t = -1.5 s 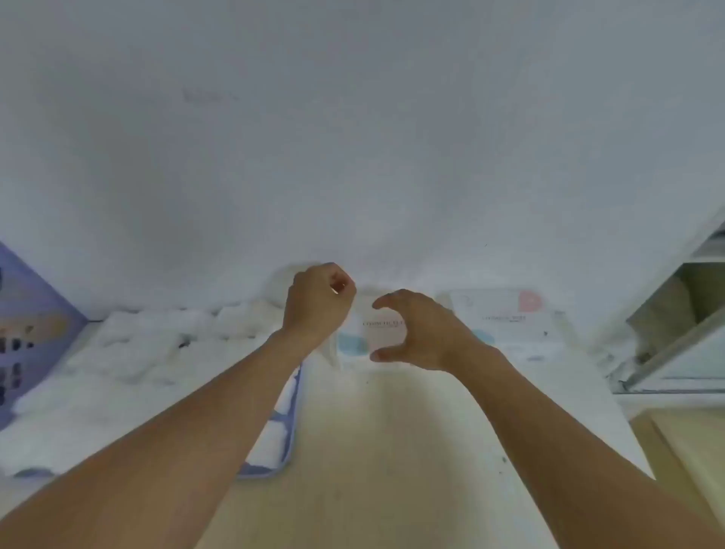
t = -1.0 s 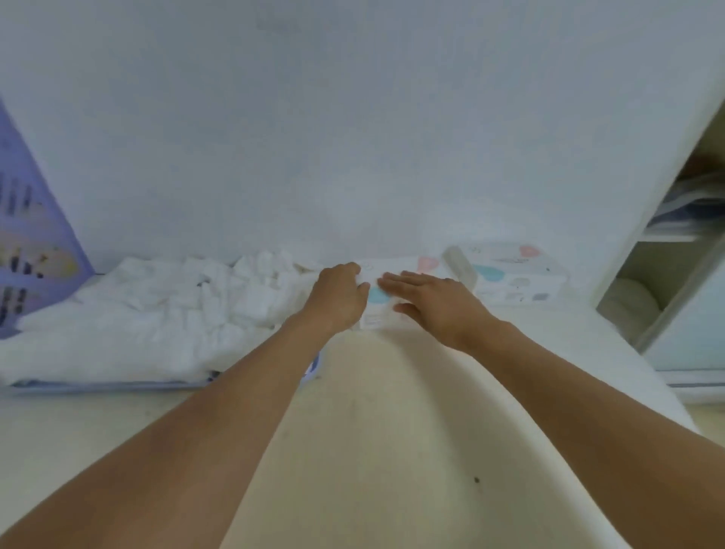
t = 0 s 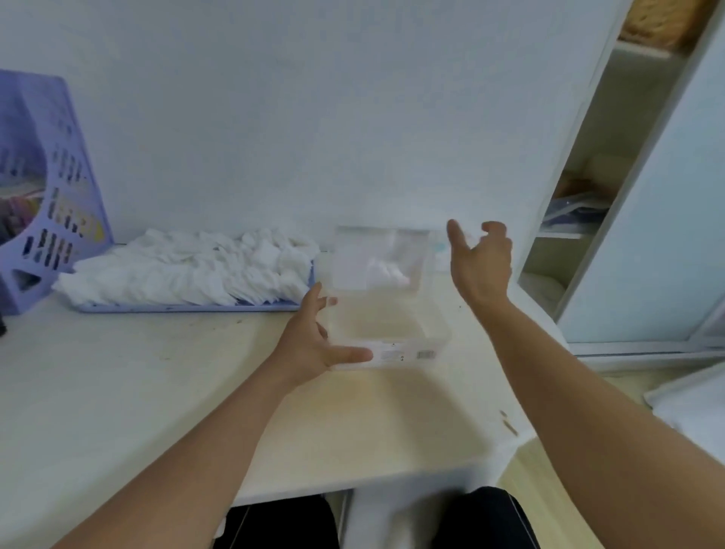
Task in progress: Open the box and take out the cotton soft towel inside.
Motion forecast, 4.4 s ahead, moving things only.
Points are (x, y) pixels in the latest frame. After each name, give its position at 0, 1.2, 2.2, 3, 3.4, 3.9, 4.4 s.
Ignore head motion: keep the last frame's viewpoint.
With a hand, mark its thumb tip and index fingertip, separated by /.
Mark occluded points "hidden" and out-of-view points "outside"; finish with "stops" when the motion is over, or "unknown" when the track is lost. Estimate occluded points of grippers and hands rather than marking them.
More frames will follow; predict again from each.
clear plastic box with hinged lid: (383, 320) (402, 302) stops
stack of white cotton pads: hidden (281, 282) (261, 271) (309, 237) (286, 264) (291, 266) (291, 270)
left hand: (373, 355)/(324, 280) (258, 266)/(258, 260) (242, 246)/(244, 246) (254, 253)/(230, 232) (280, 259)/(286, 252) (273, 258)/(287, 250) (278, 251)/(292, 255)
right hand: (448, 223)/(473, 225) (301, 288)/(298, 274) (269, 294)/(280, 275) (315, 240)/(315, 243) (295, 263)/(285, 260) (300, 264)/(289, 261) (297, 261)/(300, 257)

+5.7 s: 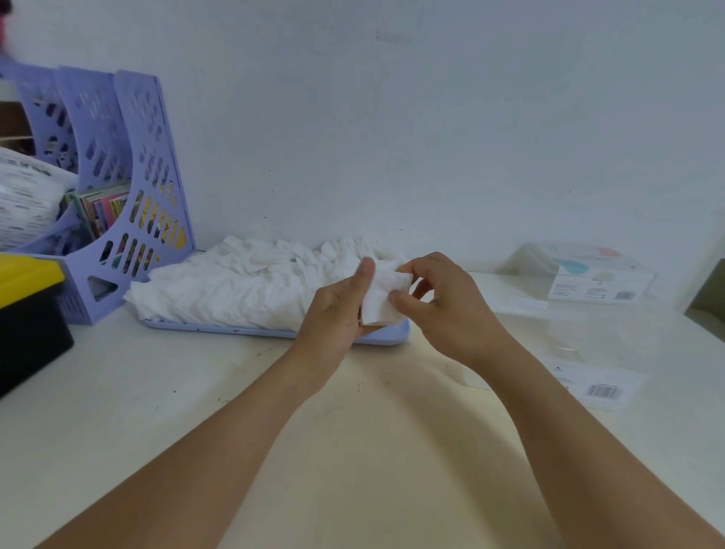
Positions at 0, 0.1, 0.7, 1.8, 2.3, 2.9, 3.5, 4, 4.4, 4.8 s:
stack of white cotton pads: (384, 295) (379, 289) (390, 279) (382, 297) (392, 295) (383, 295) (391, 299) (381, 301) (385, 305) (377, 310)
left hand: (370, 264)/(395, 278) (378, 278)/(391, 277) (372, 264)/(416, 275) (366, 269)/(408, 287) (368, 268)/(403, 286) (362, 274)/(399, 287) (367, 276)/(403, 288) (369, 275)/(408, 289) (394, 279)/(415, 291) (405, 303)/(405, 289)
right hand: (392, 292)/(391, 286) (387, 283)/(393, 254) (354, 314)/(374, 239) (360, 336)/(375, 241) (390, 298)/(378, 255) (387, 294)/(375, 249) (360, 313)/(376, 252) (340, 339)/(366, 255) (369, 347)/(370, 260) (365, 361)/(362, 284)

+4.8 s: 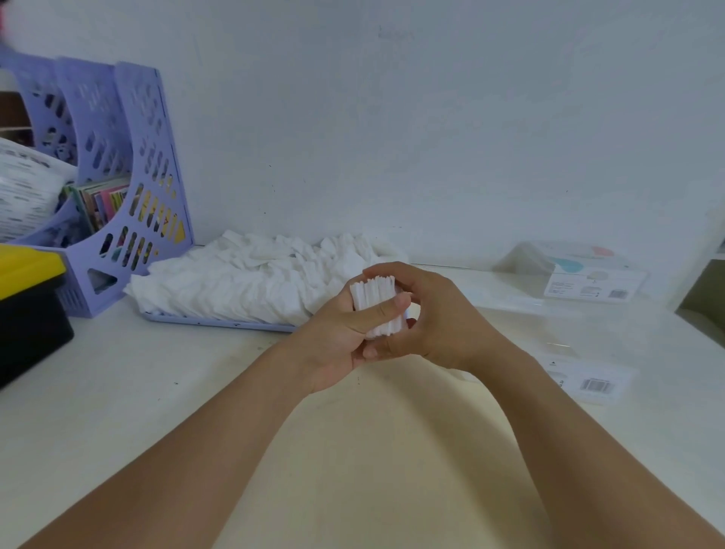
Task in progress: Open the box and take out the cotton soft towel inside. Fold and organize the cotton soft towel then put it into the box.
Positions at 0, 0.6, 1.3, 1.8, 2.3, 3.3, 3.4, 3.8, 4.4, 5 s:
clear plastic box with hinged lid: (551, 354) (551, 354) (547, 355) (507, 347) stops
stack of white cotton pads: (378, 304) (402, 322) (572, 324) (541, 337) (543, 340) (534, 325) stops
stack of white cotton pads: hidden hidden hidden hidden hidden (328, 300) (327, 300) (321, 296) (393, 276) (428, 289)
left hand: (405, 297)/(405, 285) (414, 340)/(405, 276) (515, 374)/(481, 379) (482, 365)/(445, 368) (484, 364)/(450, 370) (288, 307)/(299, 276) (290, 307)/(301, 276) (284, 309)/(300, 280) (353, 237)/(397, 275) (401, 304)/(424, 304)
right hand: (366, 354)/(363, 279) (400, 315)/(385, 300) (558, 314)/(586, 301) (533, 323)/(549, 286) (507, 344)/(526, 294) (305, 320)/(351, 283) (307, 315)/(349, 284) (319, 308)/(343, 290) (404, 278)/(392, 266) (447, 283)/(438, 278)

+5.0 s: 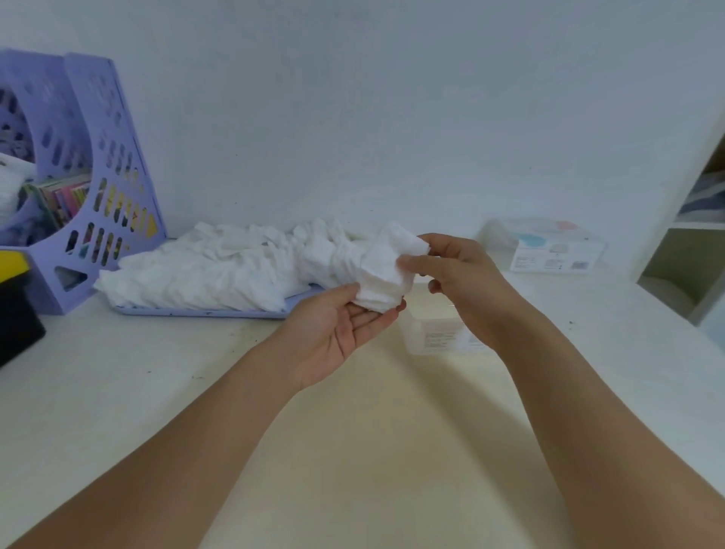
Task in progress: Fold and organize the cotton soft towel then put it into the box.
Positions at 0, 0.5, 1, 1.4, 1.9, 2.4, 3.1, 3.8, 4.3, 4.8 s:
stack of white cotton pads: (387, 268) (387, 267) (384, 275) (382, 284) (386, 283) (382, 282) (381, 291) (355, 281) (378, 282) (479, 270)
left hand: (362, 285)/(386, 283) (361, 280)/(386, 279) (365, 265)/(388, 275) (364, 274)/(387, 282) (366, 274)/(385, 281) (367, 261)/(387, 277) (381, 274)/(404, 277) (354, 287)/(354, 257) (370, 284)/(369, 247) (434, 326)/(428, 304)
right hand: (404, 262)/(396, 257) (403, 262)/(392, 252) (397, 272)/(387, 260) (396, 277)/(390, 255) (413, 271)/(414, 259) (398, 269)/(389, 253) (387, 224)/(389, 198) (361, 250)/(365, 220) (379, 271)/(380, 253) (469, 259)/(494, 244)

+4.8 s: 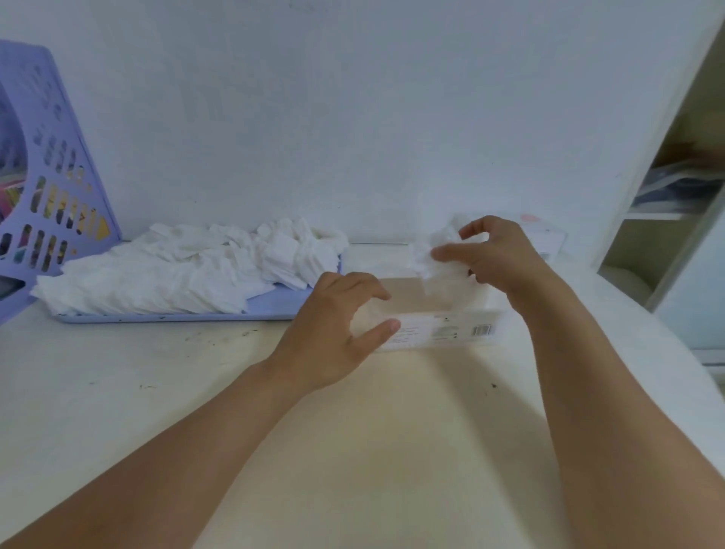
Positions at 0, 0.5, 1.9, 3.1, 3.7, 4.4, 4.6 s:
clear plastic box with hinged lid: (425, 314) (418, 310) (406, 314) stops
stack of white cotton pads: (442, 263) (425, 286) (434, 283) stops
stack of white cotton pads: hidden hidden (209, 283) (210, 270) (308, 259) (325, 265) (321, 263)
left hand: (396, 320)/(391, 298) (387, 320)/(379, 325) (155, 277)/(169, 258) (166, 291)/(175, 254) (310, 285)/(315, 257) (318, 286)/(331, 268) (312, 288)/(327, 270)
right hand: (431, 252)/(456, 236) (423, 281)/(442, 273) (183, 315)/(234, 281) (225, 269)/(245, 281) (327, 255)/(319, 249) (343, 253)/(339, 253) (342, 250)/(337, 244)

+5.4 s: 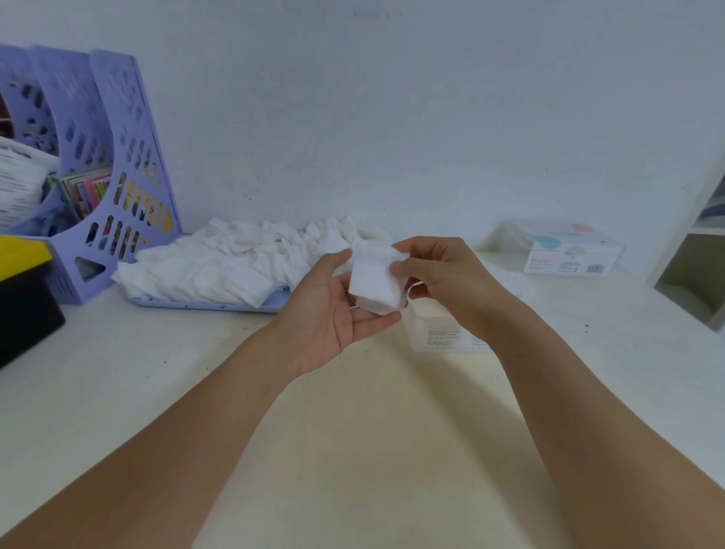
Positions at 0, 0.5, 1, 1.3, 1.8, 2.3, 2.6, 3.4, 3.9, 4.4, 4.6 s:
stack of white cotton pads: (377, 277) (371, 265) (371, 263) (370, 296) (369, 279) (367, 282) (369, 268) (394, 250) (397, 252) (404, 250) (409, 248)
left hand: (361, 263)/(387, 273) (351, 254)/(380, 263) (349, 236)/(409, 265) (380, 265)/(400, 271) (353, 236)/(400, 267) (352, 241)/(391, 264) (344, 237)/(392, 255) (364, 255)/(381, 258) (355, 250)/(372, 260) (351, 250)/(359, 254) (336, 253)/(349, 253)
right hand: (395, 270)/(382, 262) (385, 248)/(369, 235) (343, 297)/(360, 211) (345, 341)/(345, 234) (349, 317)/(352, 231) (342, 327)/(347, 240) (344, 310)/(357, 232) (368, 275)/(372, 219) (371, 273)/(371, 224) (373, 267)/(376, 219) (381, 265)/(381, 215)

